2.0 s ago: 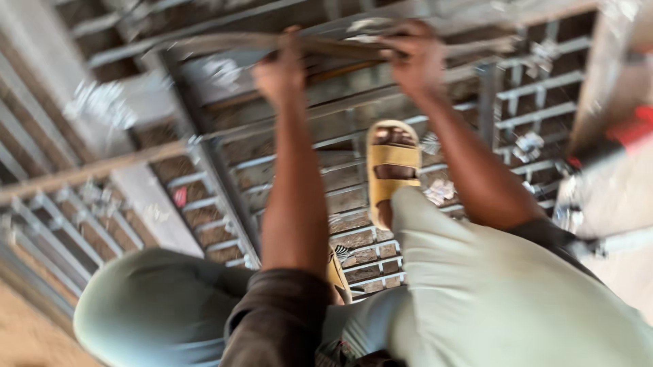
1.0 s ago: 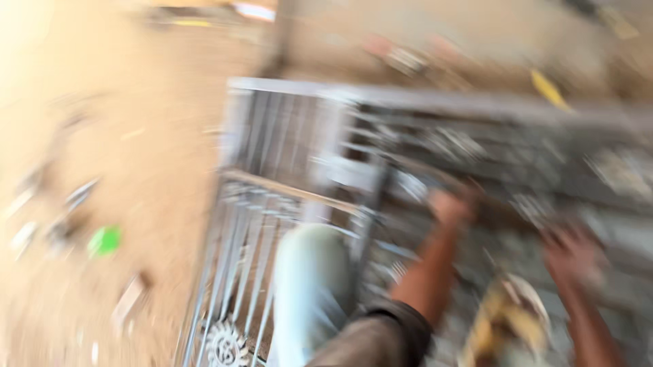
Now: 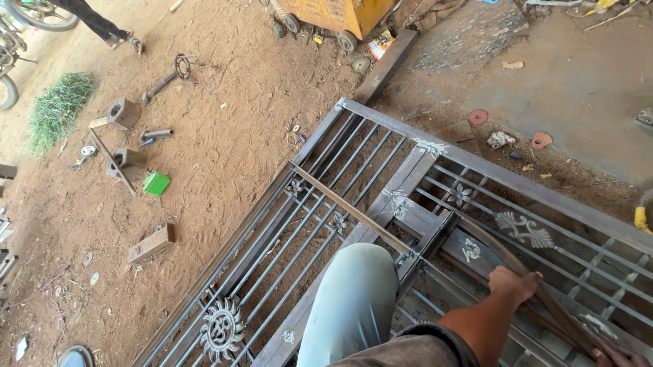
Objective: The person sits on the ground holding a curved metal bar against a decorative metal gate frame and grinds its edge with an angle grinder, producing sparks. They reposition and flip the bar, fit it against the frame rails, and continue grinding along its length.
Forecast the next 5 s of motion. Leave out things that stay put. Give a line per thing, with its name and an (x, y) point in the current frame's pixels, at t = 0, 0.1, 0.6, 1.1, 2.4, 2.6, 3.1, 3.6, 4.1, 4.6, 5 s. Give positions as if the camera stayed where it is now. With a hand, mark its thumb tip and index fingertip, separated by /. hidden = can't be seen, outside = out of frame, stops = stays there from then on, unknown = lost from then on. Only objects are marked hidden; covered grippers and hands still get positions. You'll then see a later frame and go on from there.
curved flat metal bar: (547, 299) (547, 299) (545, 294) (544, 293) (549, 309) (554, 312) (548, 311) (563, 326) (541, 324) (551, 318) (558, 333)
left hand: (543, 272)/(518, 276) (544, 272)/(518, 277) (545, 271)/(512, 275) (544, 272)/(516, 280) (522, 267)/(490, 268) (521, 264)/(498, 267) (513, 262)/(500, 276) (559, 301)/(553, 283) (559, 304)/(542, 293) (567, 301)/(554, 290) (565, 297)/(555, 287)
right hand: (603, 331)/(613, 317) (602, 330)/(612, 317) (604, 330)/(610, 318) (583, 307)/(588, 297) (598, 343)/(603, 333) (606, 345)/(605, 330) (592, 352)/(587, 333) (571, 361)/(571, 340) (545, 361)/(556, 335) (552, 351)/(568, 327) outside

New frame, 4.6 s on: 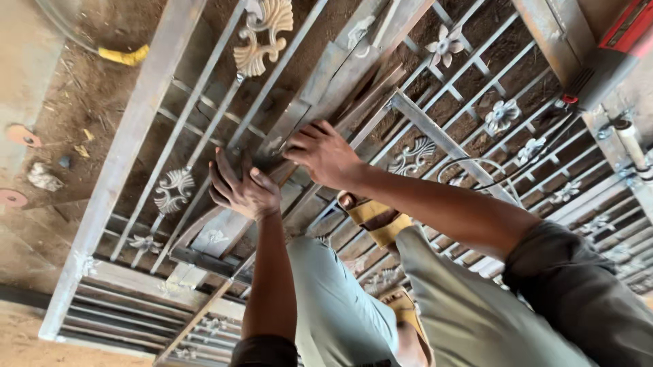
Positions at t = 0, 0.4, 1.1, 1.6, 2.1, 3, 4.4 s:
curved flat metal bar: (276, 163) (290, 157) (295, 155) (267, 179) (287, 165) (289, 166) (292, 166)
left hand: (252, 166)/(246, 146) (249, 161)/(244, 143) (250, 162)/(245, 143) (318, 142)/(304, 128) (330, 132)/(333, 119) (336, 136)/(338, 123) (338, 146)/(344, 122)
right hand: (308, 163)/(283, 149) (435, 106)/(440, 96) (424, 124)/(430, 115) (424, 124)/(434, 118) (428, 123)/(434, 119) (431, 125)/(441, 122) (435, 118)/(449, 121)

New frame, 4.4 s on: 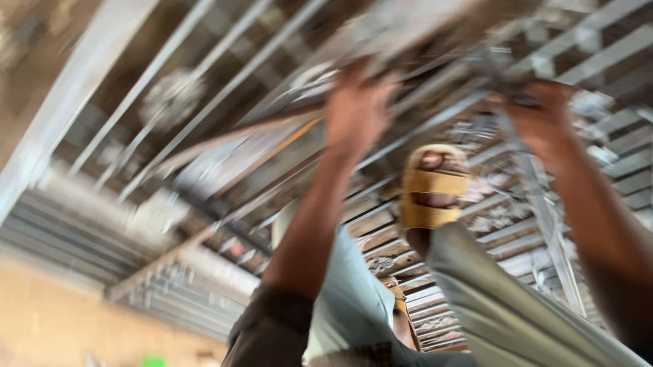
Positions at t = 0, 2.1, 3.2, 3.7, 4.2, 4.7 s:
curved flat metal bar: (321, 110) (314, 106) (311, 113) (308, 111) (306, 113) (295, 124)
left hand: (379, 102)/(398, 72) (295, 119)/(291, 102) (284, 119)/(272, 121) (282, 120)/(269, 121) (266, 127)/(245, 118) (251, 138)/(224, 124)
right hand: (495, 99)/(508, 107) (521, 93)/(551, 108) (495, 91)/(501, 100) (492, 93)/(498, 93) (491, 92)/(488, 92) (491, 99)/(485, 96)

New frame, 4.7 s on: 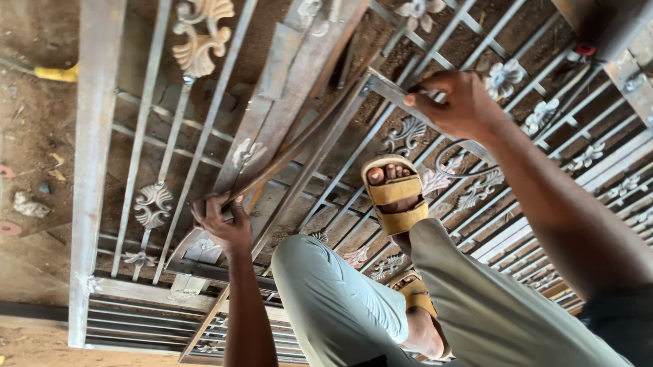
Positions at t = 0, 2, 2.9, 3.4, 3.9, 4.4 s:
curved flat metal bar: (273, 167) (269, 150) (267, 160) stops
red angle grinder with green disc: (618, 18) hidden (594, 27) (502, 167) (480, 139) (488, 121)
left hand: (237, 197)/(212, 194) (237, 178)/(224, 185) (473, 179)/(457, 119) (522, 201)/(478, 123) (472, 192)/(453, 154) (406, 176)/(398, 157)
right hand: (414, 99)/(412, 95) outside outside (532, 84)/(520, 67) (497, 111)/(499, 85) (502, 97)/(503, 60)

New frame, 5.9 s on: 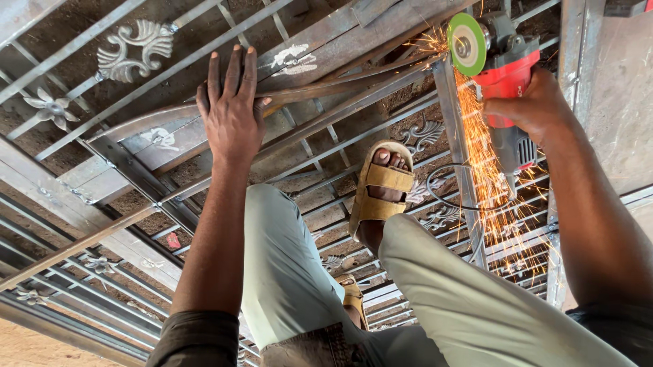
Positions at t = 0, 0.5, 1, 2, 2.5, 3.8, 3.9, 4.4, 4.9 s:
curved flat metal bar: (281, 97) (281, 96) (277, 99) (269, 97) (266, 101) (287, 72) (288, 70) (285, 56) (286, 54)
red angle grinder with green disc: (507, 88) (510, 99) (517, 126) (507, 120) (513, 127) (540, 45) (536, 34) (531, 10) (531, 9)
left hand: (260, 99)/(249, 50) (260, 100)/(248, 48) (262, 101)/(247, 51) (240, 99)/(245, 93) (228, 110)/(234, 101) (277, 78)/(259, 51) (289, 71)/(272, 42) (292, 69)/(285, 34) (292, 68)/(289, 31)
right hand: (485, 107)/(489, 83) (489, 119)/(493, 96) (498, 143)/(502, 118) (487, 143)/(491, 119) (495, 149)/(496, 121) (515, 70)/(519, 43) (513, 57)/(516, 32) (507, 39)/(511, 8) (503, 35)/(510, 4)

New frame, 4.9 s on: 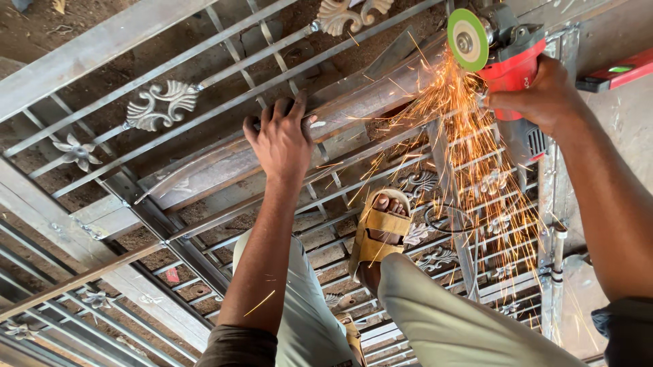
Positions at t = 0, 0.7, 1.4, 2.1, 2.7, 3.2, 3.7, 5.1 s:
red angle grinder with green disc: (512, 82) (514, 76) (511, 73) (513, 76) (515, 74) (515, 76) (516, 84) (551, 96)
left hand: (301, 121)/(301, 91) (309, 115)/(301, 93) (302, 116)/(299, 92) (309, 116)/(302, 97) (312, 112)/(302, 91) (311, 111)/(303, 96) (305, 114)/(300, 92) (291, 115)/(299, 87)
right hand: (489, 101)/(495, 76) (489, 95)/(494, 69) (485, 90)/(489, 66) (488, 97)/(489, 73) (490, 96)/(491, 70) (490, 95)/(490, 73) (488, 102)/(490, 76) (526, 116)/(529, 89)

